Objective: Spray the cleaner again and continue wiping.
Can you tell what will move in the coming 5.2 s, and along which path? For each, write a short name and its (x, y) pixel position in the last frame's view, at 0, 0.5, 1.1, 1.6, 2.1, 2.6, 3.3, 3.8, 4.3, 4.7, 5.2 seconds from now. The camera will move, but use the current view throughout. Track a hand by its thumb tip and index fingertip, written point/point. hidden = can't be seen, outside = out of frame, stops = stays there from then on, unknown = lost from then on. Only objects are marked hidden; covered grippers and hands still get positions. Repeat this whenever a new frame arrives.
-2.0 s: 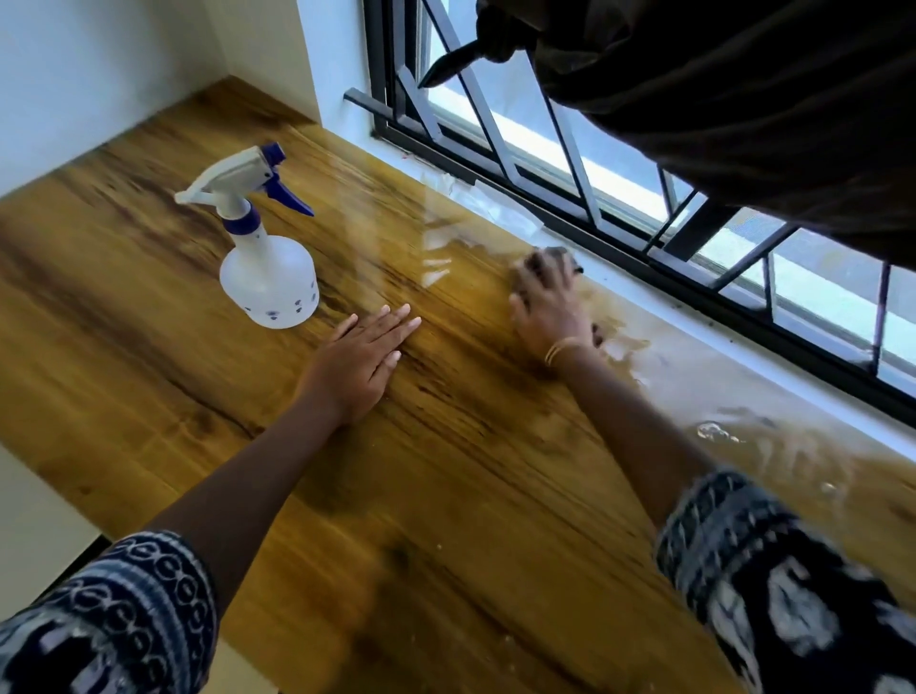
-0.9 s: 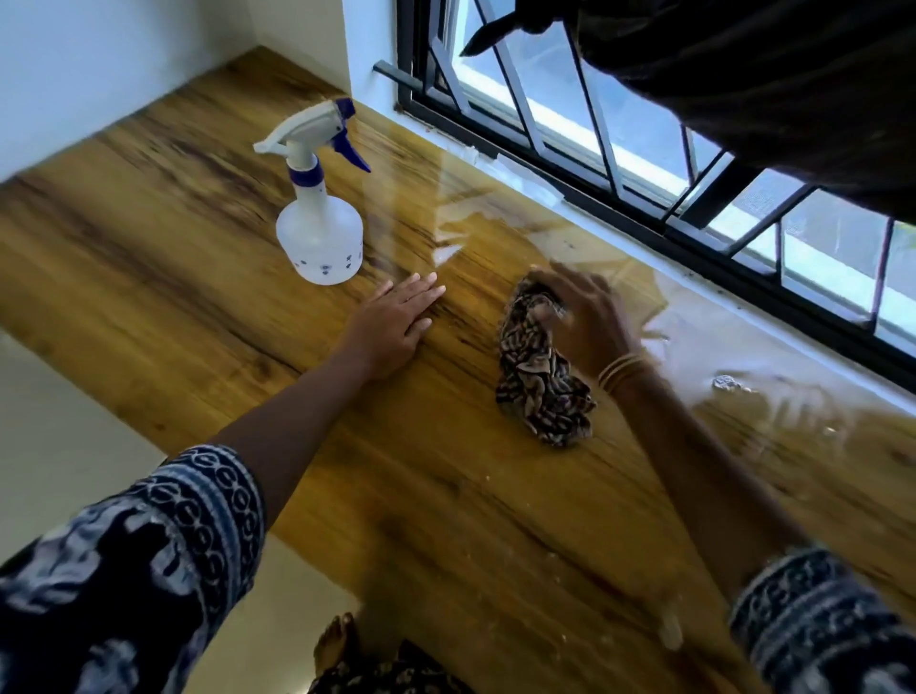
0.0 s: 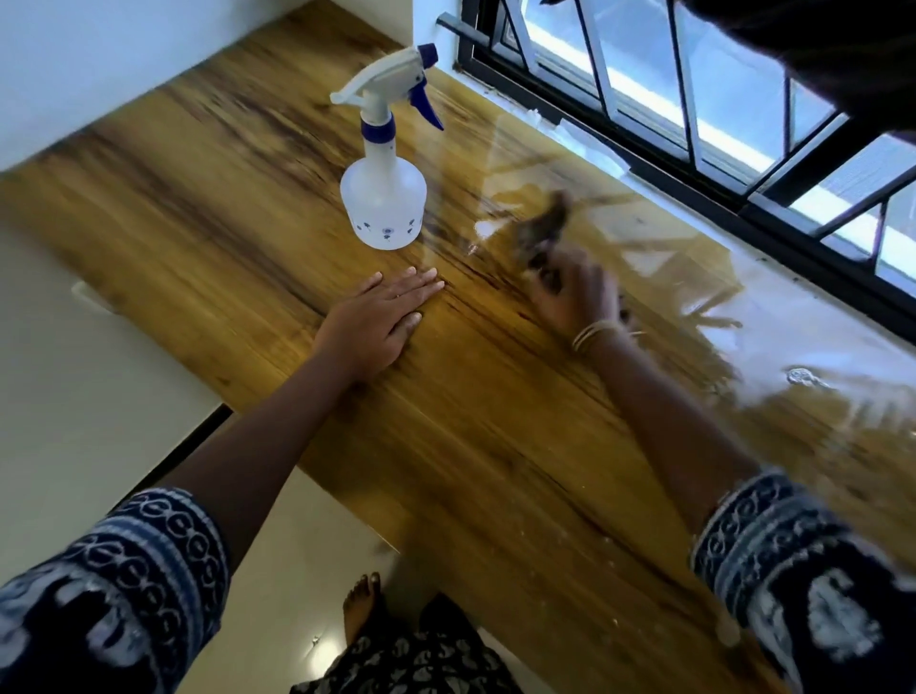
checkered cleaning cloth: (544, 246) (607, 255) (612, 376) (460, 511) (404, 522) (632, 412) (787, 334) (761, 267) (693, 287) (915, 374) (638, 548)
left hand: (413, 311)/(438, 277) (396, 335)/(416, 297) (370, 393)/(404, 355) (389, 415)/(415, 368) (389, 411)/(417, 367) (508, 412)/(518, 352) (656, 342)/(660, 295) (652, 337)/(663, 294) (651, 336)/(656, 294) (649, 333)/(661, 292) (606, 382)/(630, 348)
right hand: (531, 269)/(544, 263) (584, 261)/(602, 237) (618, 386)/(614, 363) (459, 530)/(444, 492) (408, 535)/(393, 484) (610, 423)/(606, 380) (747, 356)/(751, 317) (751, 266)/(754, 247) (682, 307)/(686, 273) (902, 375)/outside (650, 583)/(623, 532)

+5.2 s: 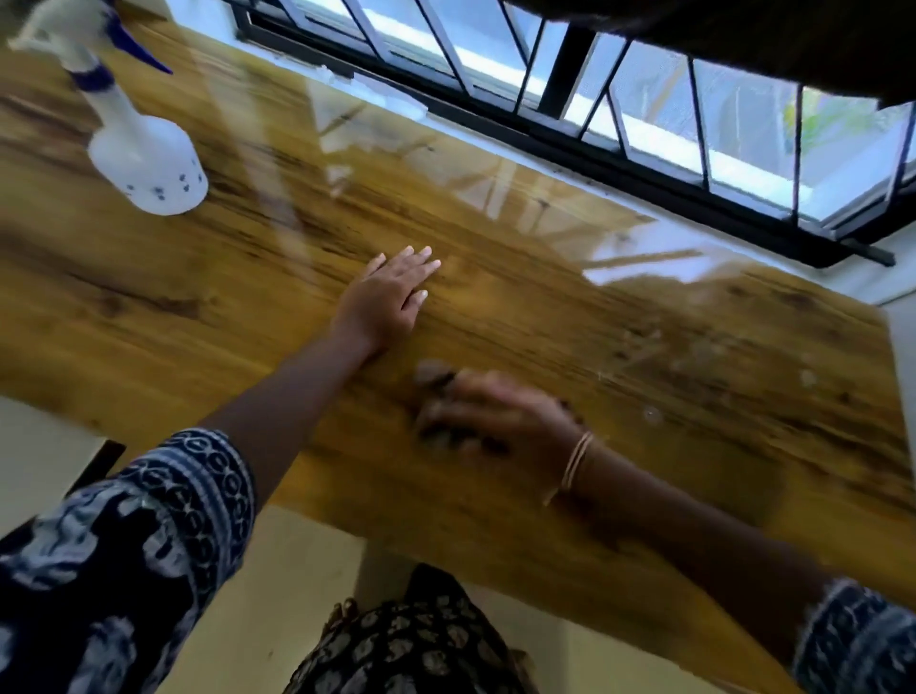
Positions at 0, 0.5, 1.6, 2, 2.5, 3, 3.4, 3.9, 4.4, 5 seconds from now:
checkered cleaning cloth: (451, 415) (519, 366) (576, 498) (450, 432) (769, 619) (735, 421) (713, 365) (861, 400) (702, 253) (856, 346)
left hand: (419, 292)/(434, 257) (366, 377)/(379, 335) (322, 436)/(339, 390) (383, 443)/(386, 393) (501, 452)/(509, 403) (570, 360)/(579, 322) (615, 294)/(623, 262) (616, 274)/(626, 245) stops
right hand: (466, 440)/(437, 406) (493, 399)/(497, 357) (568, 501)/(593, 466) (431, 462)/(455, 417) (750, 599)/(808, 603) (736, 421)/(761, 399) (699, 350)/(720, 329) (843, 390)/(881, 388) (703, 251)/(710, 231) (846, 343)/(890, 349)

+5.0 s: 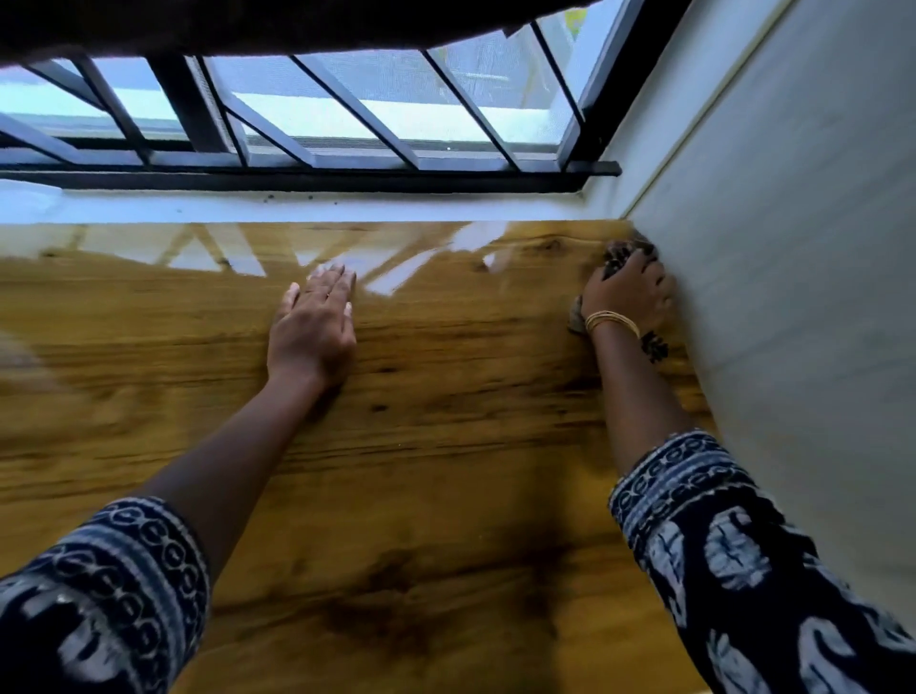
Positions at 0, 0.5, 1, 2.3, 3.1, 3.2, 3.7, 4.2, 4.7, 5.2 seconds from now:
checkered cleaning cloth: (615, 269) (681, 461) (733, 642) outside outside outside (476, 587) (411, 469) (343, 350) (522, 320)
left hand: (342, 307)/(344, 267) (421, 434)/(437, 389) (447, 681)/(479, 615) outside outside outside (294, 576)/(317, 556) (258, 459)/(261, 412) (263, 415)/(256, 369) (273, 362)/(266, 316)
right hand: (605, 271)/(643, 259) (674, 466)/(740, 471) (727, 647)/(792, 670) outside outside outside (488, 540)/(579, 525) (416, 434)/(442, 379) (321, 349)/(358, 300) (539, 289)/(588, 273)

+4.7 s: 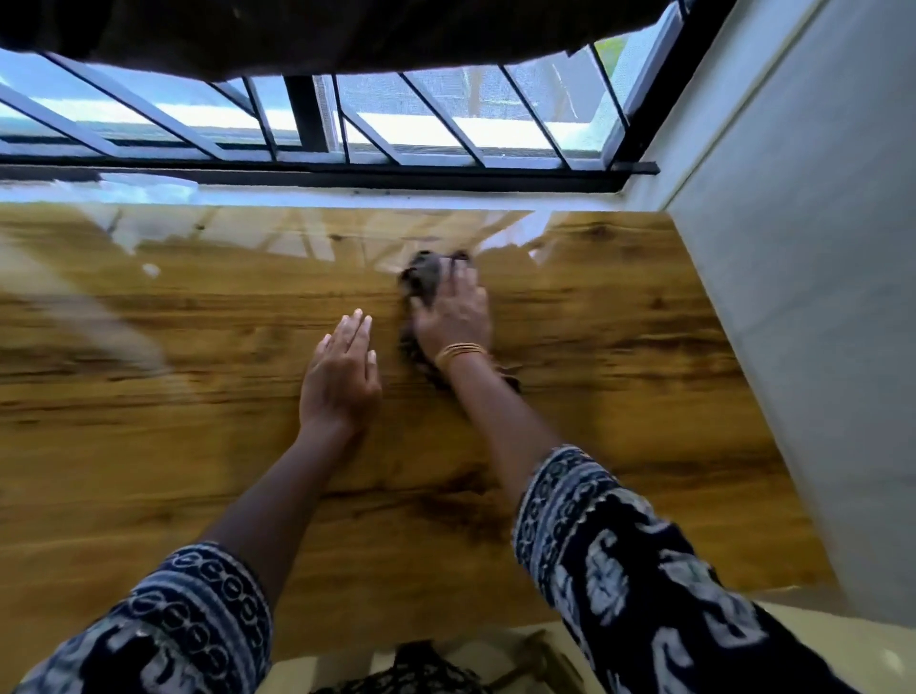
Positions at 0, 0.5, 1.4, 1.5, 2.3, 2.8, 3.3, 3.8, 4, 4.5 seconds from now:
checkered cleaning cloth: (426, 308) (571, 295) (611, 291) (552, 303) (463, 366) (434, 470) (378, 510) (23, 555) outside outside
left hand: (367, 353)/(360, 318) (373, 313)/(367, 278) (377, 283)/(372, 250) (378, 286)/(374, 255) (285, 459)/(286, 415) (146, 634)/(156, 579) outside/(7, 672) outside outside outside
right hand: (410, 304)/(439, 268) (588, 267)/(631, 254) (620, 277)/(667, 275) (558, 274)/(605, 270) (457, 351)/(501, 323) (449, 467)/(484, 423) (361, 517)/(416, 474) outside/(39, 522) outside outside

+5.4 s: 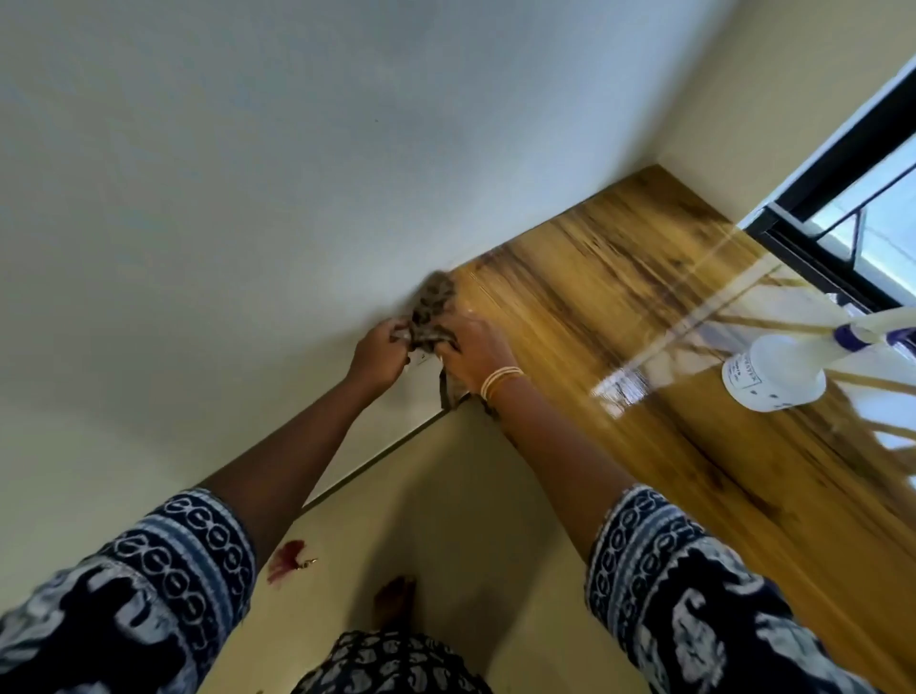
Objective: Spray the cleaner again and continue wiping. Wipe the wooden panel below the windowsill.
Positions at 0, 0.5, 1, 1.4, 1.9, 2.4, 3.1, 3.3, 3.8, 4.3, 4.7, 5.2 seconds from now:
checkered cleaning cloth: (429, 326) (526, 549) (590, 658) (554, 565) (551, 527) (713, 485) outside outside (915, 410) (910, 391) outside outside
white spray bottle with blue trigger: (801, 361) (801, 361) (801, 361) (801, 361) (801, 361) (801, 361) (799, 363) (802, 369) (790, 394) (762, 369) (756, 353) (760, 351)
left hand: (409, 336)/(411, 323) (454, 454)/(456, 438) (518, 510)/(520, 511) (602, 517)/(568, 518) (625, 447)/(604, 471) (795, 422)/(738, 430) (898, 353)/(883, 314) (902, 343)/(890, 327) (909, 382)/(912, 378) (876, 365)/(867, 346) (859, 336)/(857, 322) (858, 338)/(862, 324)
right hand: (442, 346)/(435, 327) (504, 474)/(493, 445) (504, 590)/(524, 548) (594, 483)/(577, 461) (601, 447)/(592, 452) (787, 422)/(739, 414) outside outside outside outside outside outside

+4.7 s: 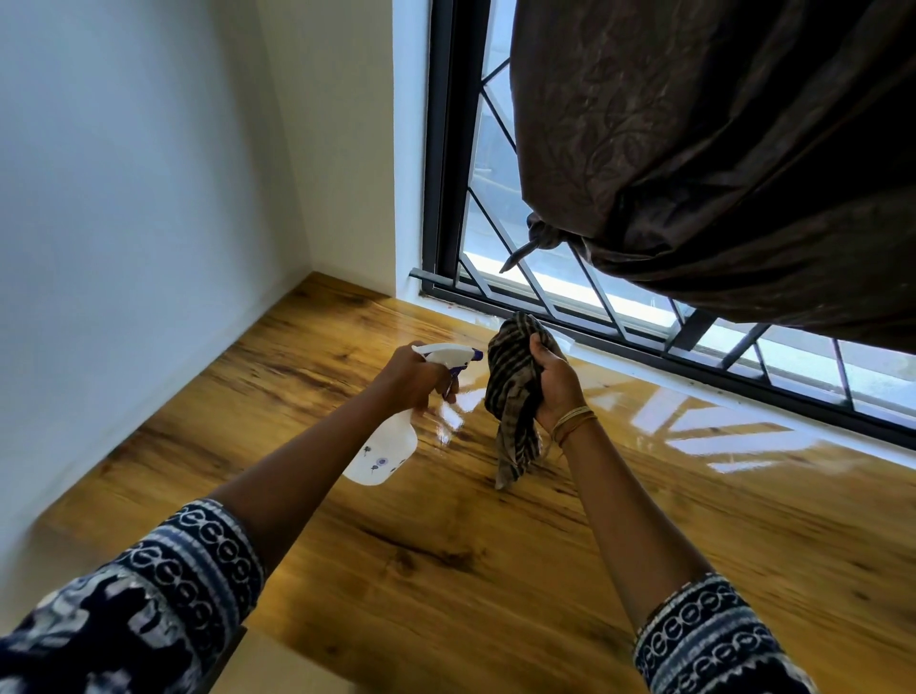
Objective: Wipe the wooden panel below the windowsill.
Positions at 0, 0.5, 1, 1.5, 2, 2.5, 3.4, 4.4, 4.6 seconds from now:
checkered cleaning cloth: (515, 389) (522, 388) (521, 390) (512, 406) (471, 441) (380, 528) outside (244, 667) (247, 663)
white spray bottle with blue trigger: (395, 424) (399, 420) (406, 420) (414, 392) stops
left hand: (440, 382)/(445, 366) (441, 382)/(451, 364) (444, 380)/(457, 363) (436, 363)/(447, 347) (413, 423)/(373, 372) (350, 481)/(392, 495) outside (223, 606)/(227, 627) (224, 624)/(230, 633)
right hand: (529, 340)/(517, 335) (541, 333)/(526, 328) (542, 337)/(524, 334) (534, 354)/(515, 350) (492, 393)/(470, 395) (397, 476)/(395, 452) outside (281, 653)/(246, 658) (265, 676)/(245, 648)

